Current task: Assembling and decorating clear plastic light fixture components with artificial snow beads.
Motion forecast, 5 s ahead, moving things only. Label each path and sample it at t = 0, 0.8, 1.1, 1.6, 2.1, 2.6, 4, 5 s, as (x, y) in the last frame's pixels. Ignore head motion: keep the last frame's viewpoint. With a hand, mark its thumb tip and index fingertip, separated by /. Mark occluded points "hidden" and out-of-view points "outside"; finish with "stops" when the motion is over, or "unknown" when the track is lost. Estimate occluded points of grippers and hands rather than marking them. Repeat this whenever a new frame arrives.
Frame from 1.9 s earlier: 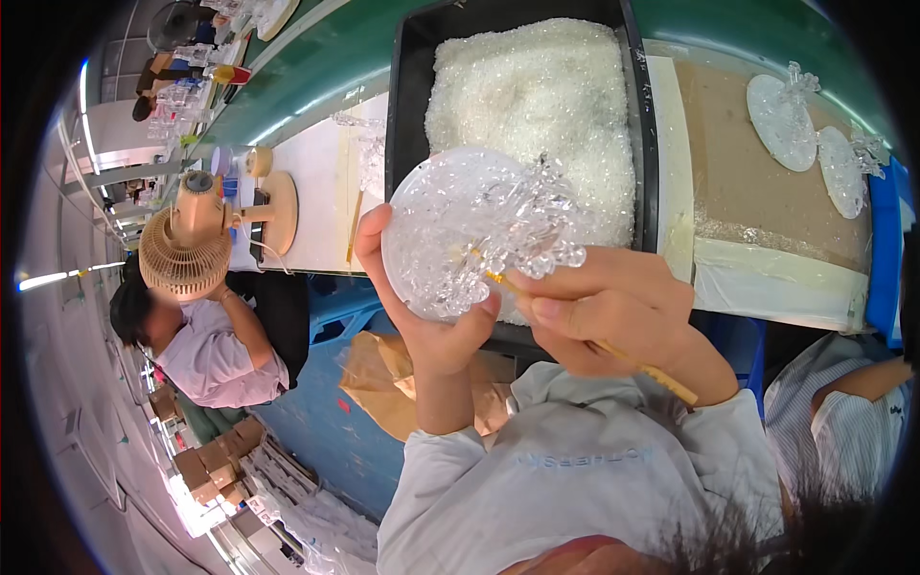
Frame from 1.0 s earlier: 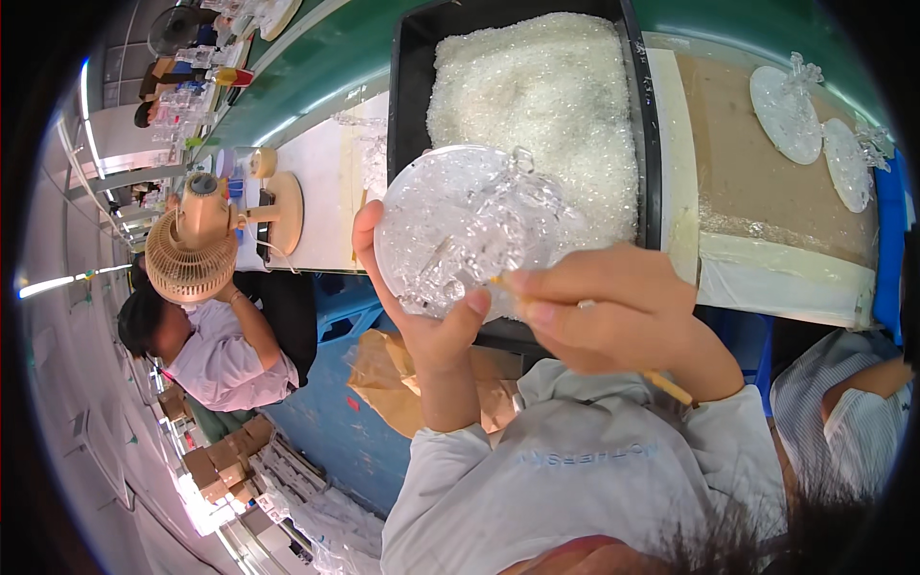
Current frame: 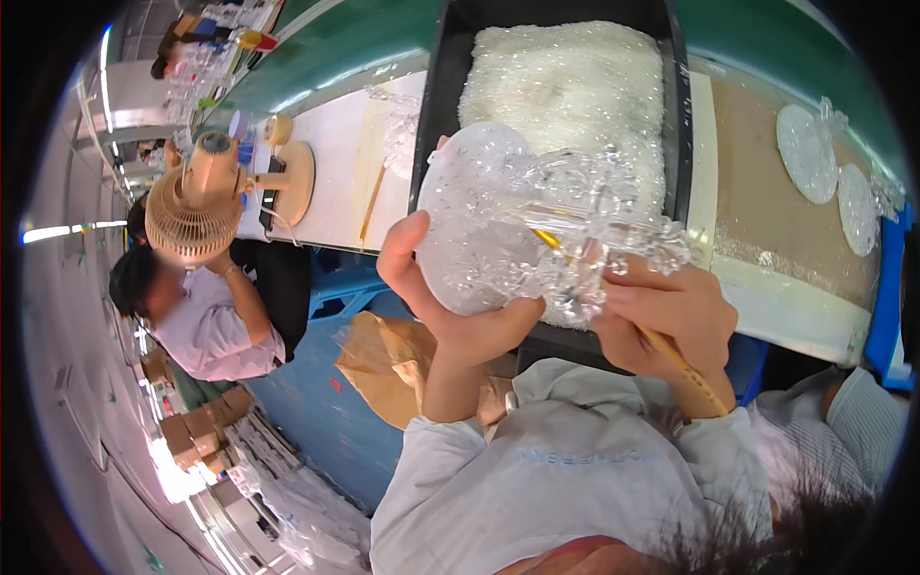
yellow-handled paintbrush: (632, 322) (605, 333) (610, 325) (617, 322) (613, 328) (688, 344) (775, 387) (625, 279)
clear plastic cross ornament with round base: (525, 223) (527, 210) (540, 209) (537, 212) (541, 214) (531, 218) (500, 219) (491, 229)
left hand: (552, 279)/(400, 217) (553, 250)/(478, 246) (564, 259)/(499, 249) (559, 245)/(488, 242) (564, 252)/(497, 239) (545, 256)/(473, 237) (508, 271)/(403, 198) (486, 290)/(417, 179)
right hand: (581, 306)/(596, 301) (578, 305)/(600, 294) (569, 288)/(585, 283) (560, 292)/(582, 288) (572, 283)/(589, 290) (716, 350)/(718, 284) (833, 337)/(787, 268) (583, 276)/(594, 267)

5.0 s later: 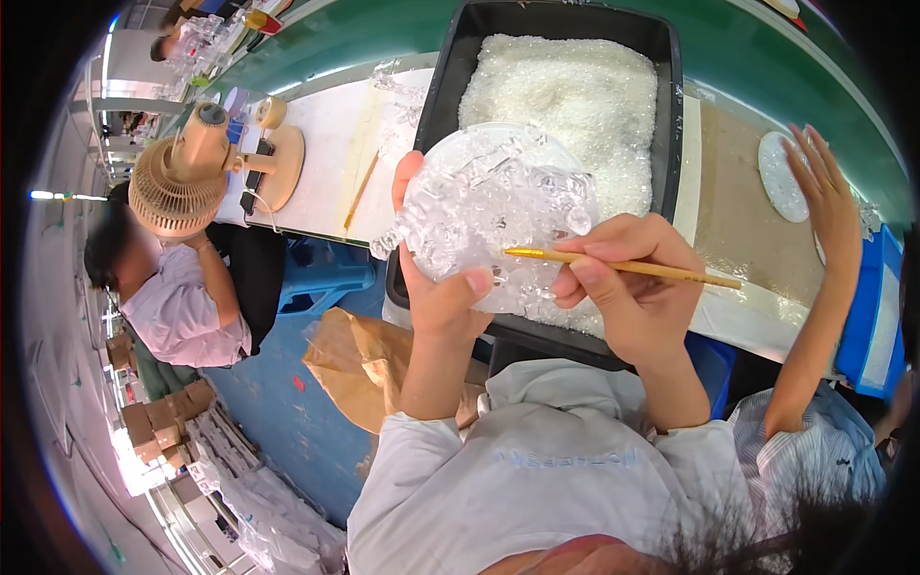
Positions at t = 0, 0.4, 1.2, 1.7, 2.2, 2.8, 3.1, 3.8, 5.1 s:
yellow-handled paintbrush: (621, 266) (628, 258) (617, 281) (631, 283) (645, 295) (632, 300) (622, 309) stops
clear plastic cross ornament with round base: (492, 216) (501, 221) (507, 224) (498, 222) (498, 222) (492, 223) (491, 223) (491, 223) (504, 231)
left hand: (485, 272)/(421, 163) (494, 269)/(432, 167) (503, 273)/(430, 167) (497, 272)/(429, 166) (501, 276)/(418, 174) (494, 274)/(417, 174) (486, 278)/(411, 176) (483, 279)/(410, 182) (511, 279)/(418, 176)
right hand: (581, 262)/(592, 254) (600, 255)/(613, 246) (596, 268)/(614, 266) (599, 280)/(614, 276) (611, 277)/(639, 272) (589, 288)/(607, 287) (589, 299)/(609, 296) (588, 300)/(605, 294) (594, 294)/(610, 290)

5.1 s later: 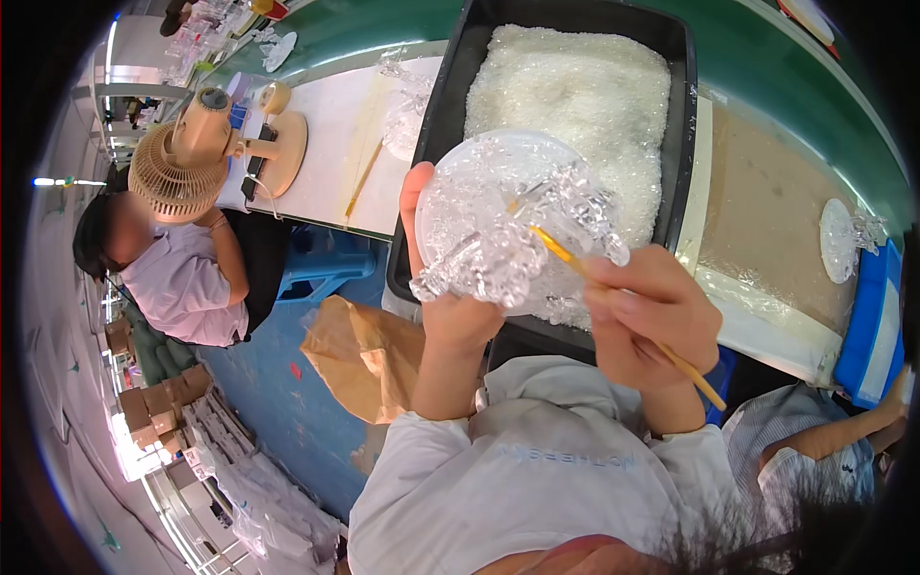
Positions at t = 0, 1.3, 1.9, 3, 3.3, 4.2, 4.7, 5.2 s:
yellow-handled paintbrush: (627, 312) (673, 345) (691, 338) (624, 411) (623, 413) (305, 49) outside outside
clear plastic cross ornament with round base: (510, 226) (521, 227) (536, 243) (571, 218) (574, 216) (262, 191) (321, 146) (324, 152)
clear plastic cross ornament with round base: (277, 50) (277, 50) (277, 50) (277, 50) (277, 50) (277, 50) (277, 50) outside
left hand: (517, 276)/(424, 167) (519, 285)/(434, 166) (512, 282)/(458, 150) (549, 212)/(541, 176) (548, 212)/(538, 173) (377, 324)/(383, 318) (438, 258)/(437, 248) (519, 202)/(522, 111)
right hand: (601, 296)/(619, 293) (654, 345)/(694, 334) (606, 278)/(624, 221) (625, 261)/(643, 250) (628, 265)/(646, 256) (299, 95)/(300, 69) (333, 95)/(327, 88) outside

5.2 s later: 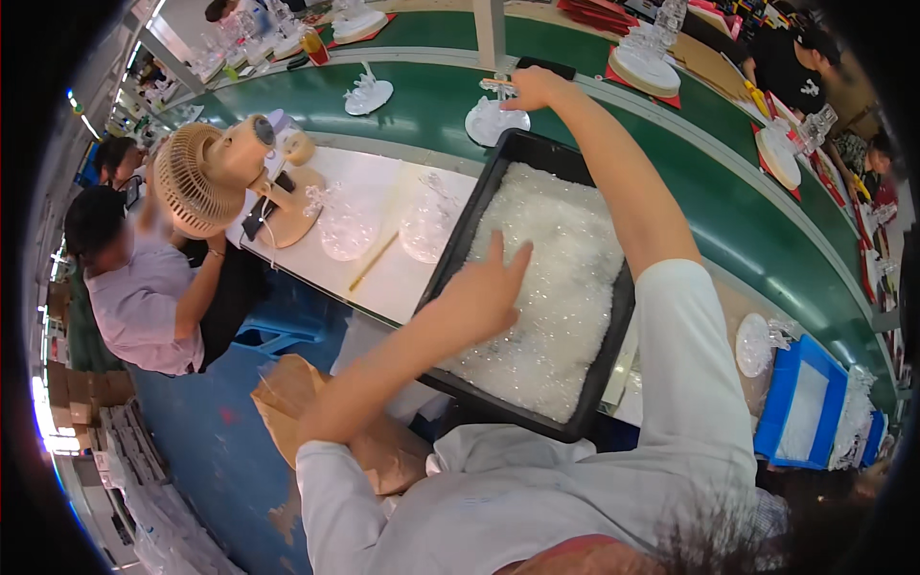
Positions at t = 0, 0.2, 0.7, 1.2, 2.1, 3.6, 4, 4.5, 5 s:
yellow-handled paintbrush: (503, 85) (509, 90) (572, 115) (590, 193) (566, 231) (614, 289) (598, 302) (605, 268) (570, 305)
clear plastic cross ornament with round base: (497, 118) (509, 121) (563, 175) (570, 271) (570, 335) (586, 370) (589, 368) (601, 338) (615, 296)
left hand: (505, 314)/(522, 245) (527, 279)/(531, 215) (517, 301)/(505, 222) (532, 269)/(525, 208) (541, 320)/(548, 300) (494, 223)/(525, 205) (469, 217)/(502, 182) (456, 221)/(514, 199) (459, 214)/(515, 181)
right hand: (508, 108)/(522, 87) (517, 105)/(525, 86) (585, 124)/(589, 109) (597, 229)/(608, 210) (583, 268)/(596, 240) (591, 255)/(586, 265) (585, 260)/(579, 270) (573, 280)/(570, 274) (583, 294)/(589, 273)

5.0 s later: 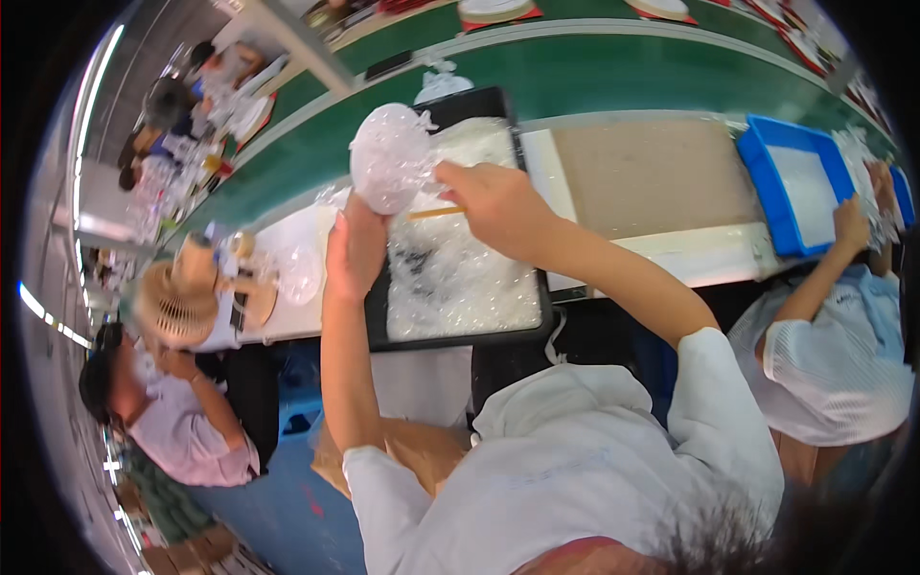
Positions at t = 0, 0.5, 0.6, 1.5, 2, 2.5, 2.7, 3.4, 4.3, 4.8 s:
yellow-handled paintbrush: (448, 211) (675, 100) (684, 105) (450, 15) (432, 134) (445, 161) (439, 172) (482, 119) (489, 190) (492, 194)
clear plastic cross ornament with round base: (395, 160) (692, 148) stops
clear plastic cross ornament with round base: (441, 83) (441, 83) (441, 83) (431, 43) (459, 170) (453, 196) (447, 207) (419, 193) (401, 199) (400, 192)
left hand: (313, 197)/(354, 154) (425, 218)/(435, 230) (434, 220)/(441, 237) (455, 207)/(426, 165) (447, 221)/(418, 184) (458, 226)/(427, 202) (450, 233)/(419, 209) (387, 197)/(392, 190) (334, 186)/(380, 165) (319, 186)/(356, 162)
right hand: (456, 196)/(442, 175) (687, 115)/(694, 105) (694, 126)/(704, 118) (466, 23)/(471, 20) (458, 136)/(462, 128) (474, 179)/(473, 148) (456, 193)/(465, 161) (452, 139)/(456, 147) (454, 174)/(452, 169) (459, 168)/(456, 167)

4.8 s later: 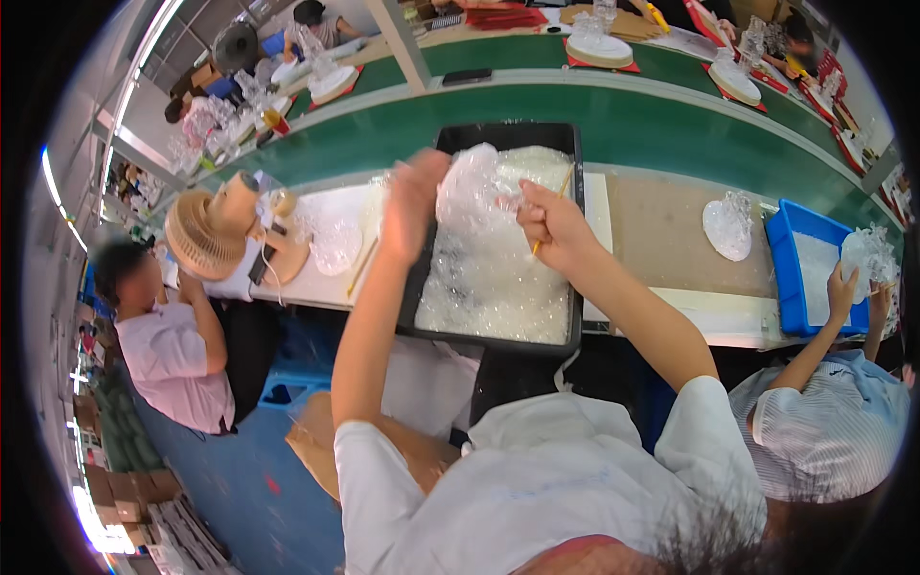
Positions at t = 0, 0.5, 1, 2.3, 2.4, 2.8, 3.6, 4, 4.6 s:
yellow-handled paintbrush: (548, 218) (564, 214) (562, 212) (387, 162) (316, 193) (303, 214) (544, 230) (548, 241) (556, 264)
clear plastic cross ornament with round base: (332, 241) (332, 241) (332, 241) (332, 241) (332, 241) (330, 240) (479, 211) (479, 221) (480, 219)
clear plastic cross ornament with round base: (476, 191) (486, 188) (489, 195) (711, 276) stops
left hand: (395, 164)/(430, 155) (404, 166)/(454, 156) (421, 178)/(457, 157) (515, 275)/(509, 275) (509, 273)/(504, 273) (507, 254)/(508, 253) (465, 252)/(436, 208) (461, 261)/(427, 209) (468, 262)/(415, 207)
right hand: (525, 187)/(521, 185) (535, 184)/(530, 183) (533, 187)/(528, 180) (401, 179)/(398, 172) (342, 207)/(331, 193) (328, 218)/(319, 206) (510, 218)/(534, 189) (519, 224)/(537, 191) (507, 238)/(539, 205)

